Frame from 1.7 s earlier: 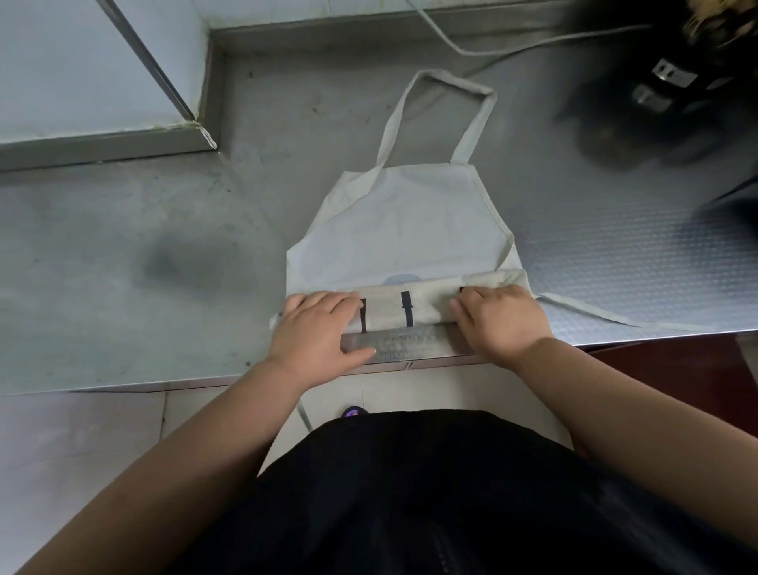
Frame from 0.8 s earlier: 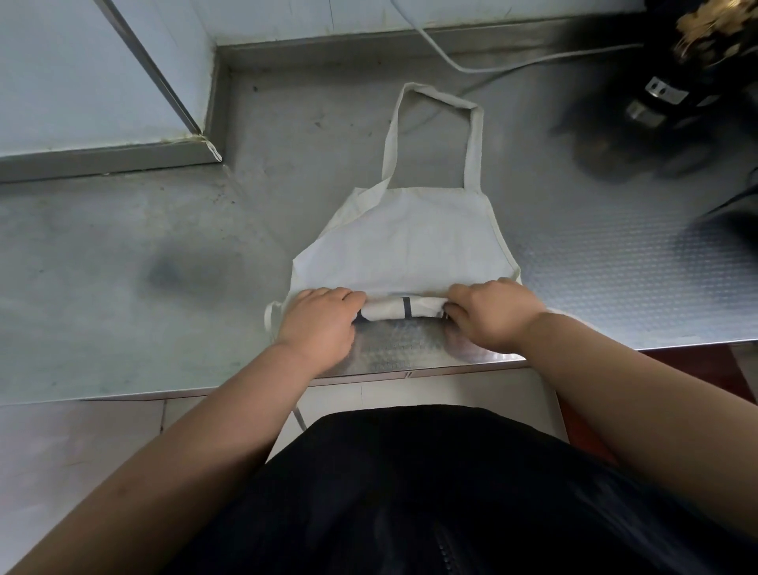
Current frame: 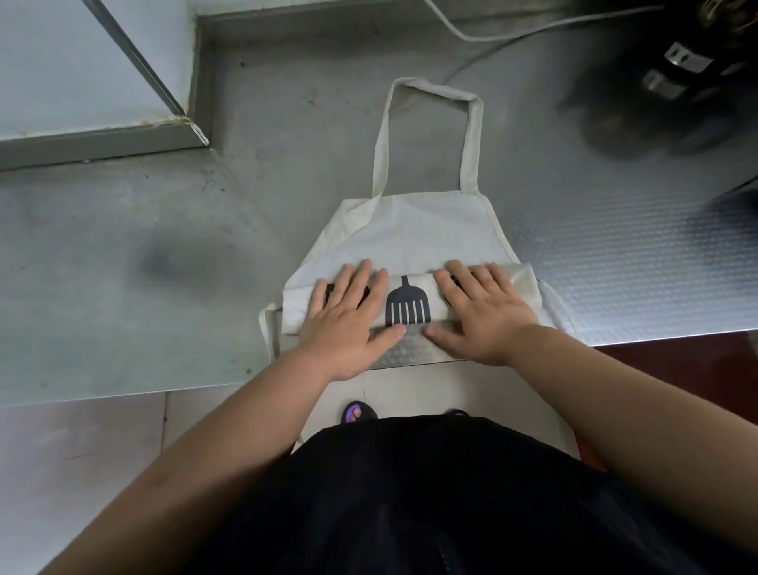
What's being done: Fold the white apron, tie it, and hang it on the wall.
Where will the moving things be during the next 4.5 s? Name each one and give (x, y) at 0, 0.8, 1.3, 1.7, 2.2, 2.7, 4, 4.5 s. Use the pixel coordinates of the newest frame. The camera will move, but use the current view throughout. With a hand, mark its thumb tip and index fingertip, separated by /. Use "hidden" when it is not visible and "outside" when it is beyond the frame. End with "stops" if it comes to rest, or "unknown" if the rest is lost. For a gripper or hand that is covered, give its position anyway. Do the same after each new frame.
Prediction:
white apron with spatula print: (409, 267) (391, 276) (388, 276) (384, 264) (389, 289) (393, 288) (371, 281) (390, 279)
left hand: (398, 319)/(383, 266) (352, 297)/(363, 278) (379, 354)/(374, 297) (347, 264)/(344, 254) (382, 348)/(361, 278) (352, 274)/(333, 283) (305, 263)/(276, 295) (378, 294)/(357, 260)
right hand: (428, 324)/(437, 269) (413, 311)/(411, 281) (400, 316)/(403, 291) (417, 258)/(419, 246) (410, 329)/(418, 277) (424, 273)/(450, 272) (378, 280)/(410, 264) (386, 279)/(411, 257)

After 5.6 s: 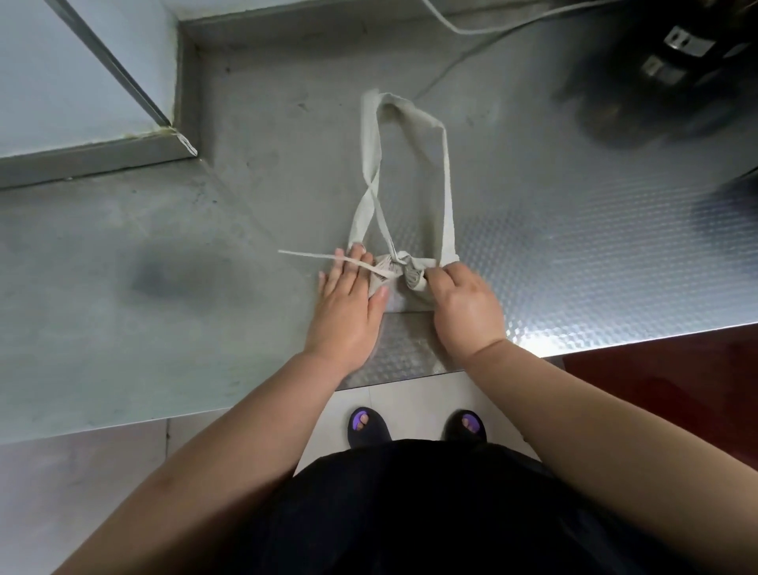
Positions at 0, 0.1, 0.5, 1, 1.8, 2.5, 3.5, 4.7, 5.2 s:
white apron with spatula print: (403, 282) (403, 283) (415, 279) (398, 285) (395, 288) (401, 290) (400, 292) (402, 295) (401, 301)
left hand: (388, 283)/(368, 249) (381, 292)/(369, 255) (401, 299)/(399, 276) (383, 266)/(386, 268) (341, 247)/(348, 254) (392, 261)/(409, 266) (398, 268)/(412, 260) (360, 272)/(370, 277) (342, 280)/(335, 285)
right hand: (442, 293)/(432, 290) (443, 308)/(432, 284) (434, 283)/(439, 251) (412, 274)/(401, 238) (407, 247)/(412, 259) (399, 240)/(398, 273) (400, 257)/(400, 261) (445, 286)/(439, 293) (464, 284)/(507, 285)

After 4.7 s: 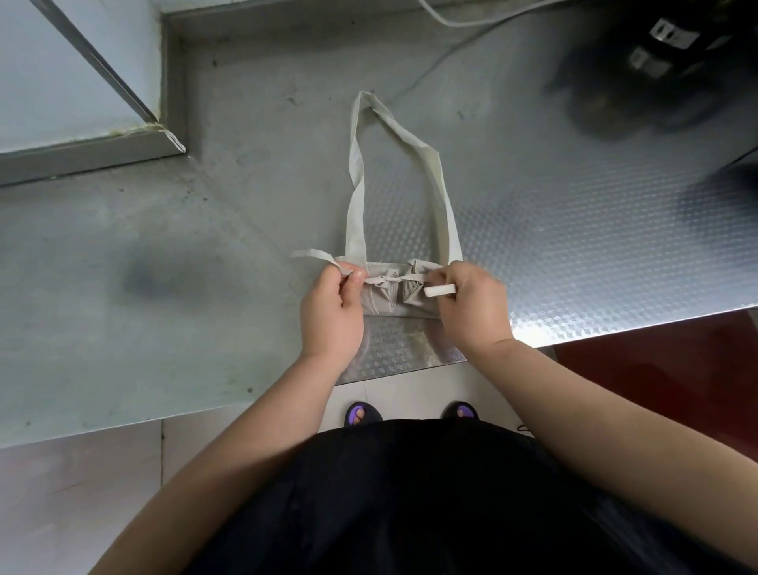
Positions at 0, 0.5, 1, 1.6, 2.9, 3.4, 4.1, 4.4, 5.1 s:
white apron with spatula print: (397, 290) (396, 296) (394, 301) (385, 283) (395, 228) (391, 219) (393, 266) (393, 270) (384, 275)
left hand: (355, 268)/(364, 272) (336, 276)/(329, 281) (362, 323)/(354, 290) (336, 243)/(333, 275) (395, 230)/(339, 222) (383, 243)/(346, 222) (380, 256)/(358, 256) (361, 262)/(382, 263) (369, 260)/(381, 263)
right hand: (440, 281)/(434, 287) (458, 278)/(500, 279) (444, 331)/(436, 304) (426, 260)/(436, 286) (403, 221)/(429, 242) (396, 228)/(426, 251) (412, 256)/(443, 272) (401, 251)/(405, 260) (381, 262)/(390, 283)

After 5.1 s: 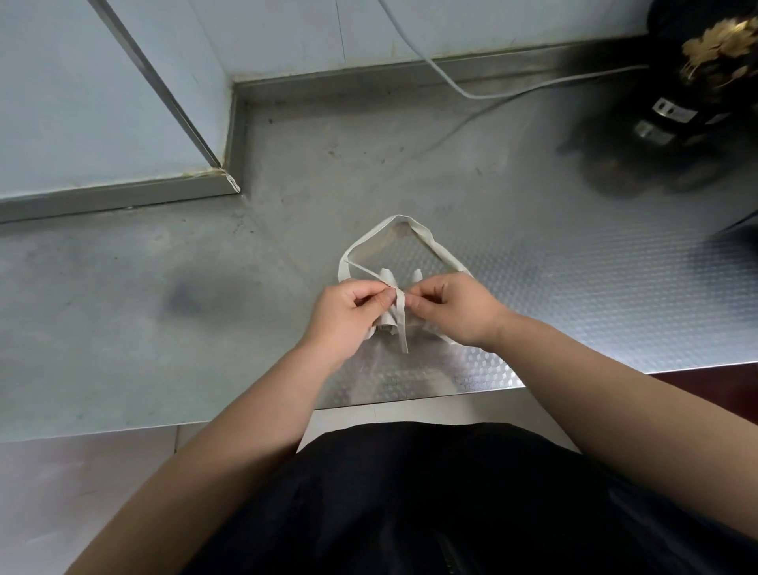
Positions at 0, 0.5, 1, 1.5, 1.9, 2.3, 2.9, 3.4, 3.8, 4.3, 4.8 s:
white apron with spatula print: (403, 306) (402, 309) (391, 312) (389, 309) (385, 307) (386, 290) (392, 299) (394, 312) stops
left hand: (390, 292)/(401, 295) (393, 296)/(391, 301) (390, 293)/(388, 302) (385, 286)/(384, 299) (381, 286)/(380, 297) (355, 287)/(354, 294) (359, 269)/(367, 277) (395, 290)/(399, 295) (388, 293)/(376, 276) (392, 296)/(380, 286) (385, 294)/(385, 289)
right hand: (401, 294)/(408, 314) (396, 277)/(423, 305) (400, 302)/(394, 297) (399, 299)/(400, 302) (392, 284)/(388, 287) (431, 261)/(424, 284) (429, 254)/(419, 272) (383, 263)/(394, 269) (392, 279)/(406, 304) (399, 288)/(402, 297) (401, 296)/(405, 301)

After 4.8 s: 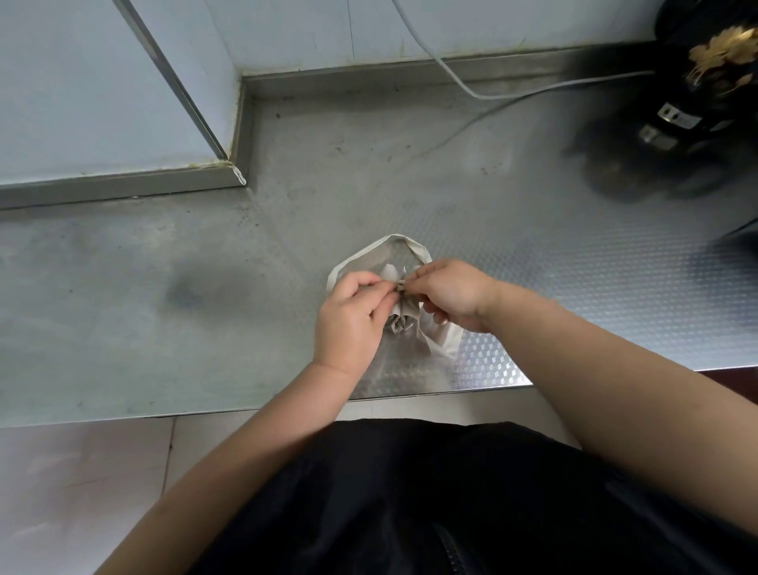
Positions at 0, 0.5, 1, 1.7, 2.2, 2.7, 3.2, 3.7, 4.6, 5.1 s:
white apron with spatula print: (403, 306) (396, 300) (380, 287) (301, 243) (487, 303) (388, 278) (83, 214) outside hidden outside
left hand: (390, 288)/(391, 283) (378, 301)/(367, 307) (398, 308)/(370, 272) (295, 237)/(268, 232) (423, 133)/(397, 105) outside unknown
right hand: (406, 291)/(411, 295) (427, 282)/(420, 289) (383, 298)/(395, 261) (499, 124)/(527, 133) (396, 109)/(439, 94) outside unknown

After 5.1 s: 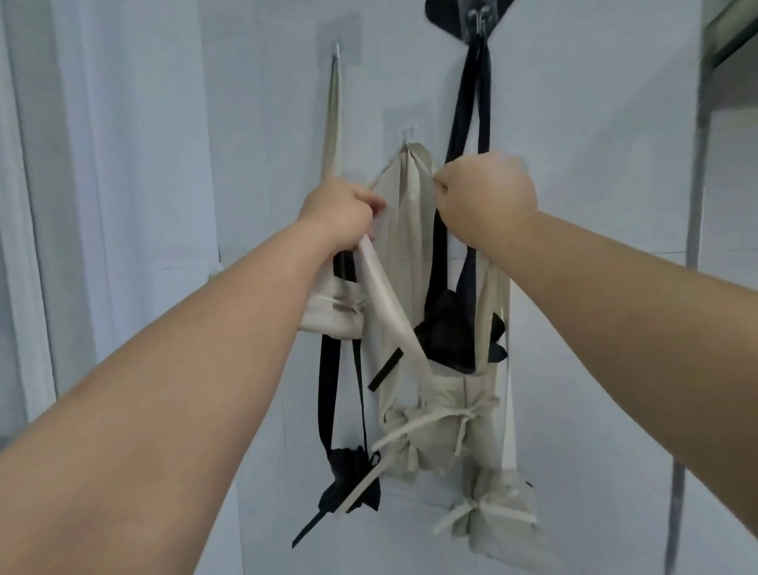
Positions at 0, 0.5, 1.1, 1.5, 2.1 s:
white apron with spatula print: (448, 424) (457, 459) (425, 463) (425, 461) (459, 436)
rolled black apron bundle: (456, 334) (456, 334) (441, 331) (442, 326) (533, 336)
left hand: (355, 216)/(391, 205) (381, 341)/(387, 314) (421, 413)/(411, 432) (413, 401)/(409, 422) (465, 433)/(432, 406)
right hand: (462, 186)/(460, 207) (449, 297)/(454, 310) (432, 363)/(453, 297) (431, 347)/(451, 266) (547, 370)/(542, 314)

